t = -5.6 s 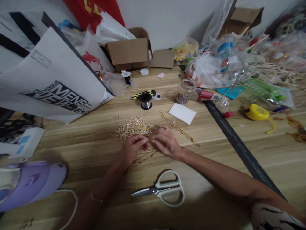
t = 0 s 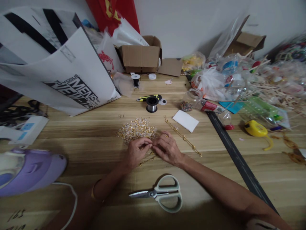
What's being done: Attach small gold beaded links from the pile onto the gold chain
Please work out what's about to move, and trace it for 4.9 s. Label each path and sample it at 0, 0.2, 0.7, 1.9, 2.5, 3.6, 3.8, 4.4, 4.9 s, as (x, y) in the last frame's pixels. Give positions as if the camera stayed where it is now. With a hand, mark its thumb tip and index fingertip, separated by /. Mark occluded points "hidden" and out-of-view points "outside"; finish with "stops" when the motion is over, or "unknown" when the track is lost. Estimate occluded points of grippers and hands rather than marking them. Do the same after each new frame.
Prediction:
left hand: (151, 145)/(152, 145) (151, 145)/(152, 144) (150, 144)/(150, 141) (150, 143)/(152, 141) (150, 144)/(151, 142) (141, 132)/(141, 131) (140, 131)/(140, 130) (140, 143)/(141, 147) (142, 143)/(141, 147)

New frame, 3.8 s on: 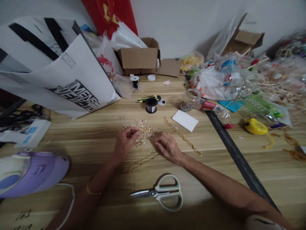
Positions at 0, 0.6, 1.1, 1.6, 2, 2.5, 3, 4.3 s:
left hand: (139, 132)/(140, 131) (140, 144)/(141, 148) (142, 144)/(141, 148) (141, 145)/(141, 148) (144, 143)/(143, 146) (149, 144)/(148, 143) (151, 146)/(150, 146) (151, 147)/(152, 145)

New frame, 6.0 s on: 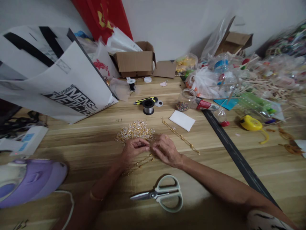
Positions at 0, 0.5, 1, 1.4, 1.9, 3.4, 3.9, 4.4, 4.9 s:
right hand: (155, 149)/(154, 150) (154, 149)/(153, 150) (154, 149)/(153, 149) (154, 149)/(153, 150) (153, 149)/(153, 149) (152, 149)/(150, 149) (152, 151)/(150, 143) (152, 148)/(150, 148) (152, 147)/(150, 148)

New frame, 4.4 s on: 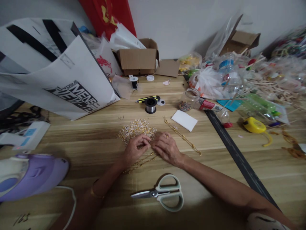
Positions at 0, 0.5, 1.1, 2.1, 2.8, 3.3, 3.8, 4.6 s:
left hand: (150, 147)/(151, 142) (150, 146)/(151, 141) (150, 147)/(152, 142) (146, 141)/(147, 137) (140, 144)/(139, 148) (139, 143)/(142, 146) stops

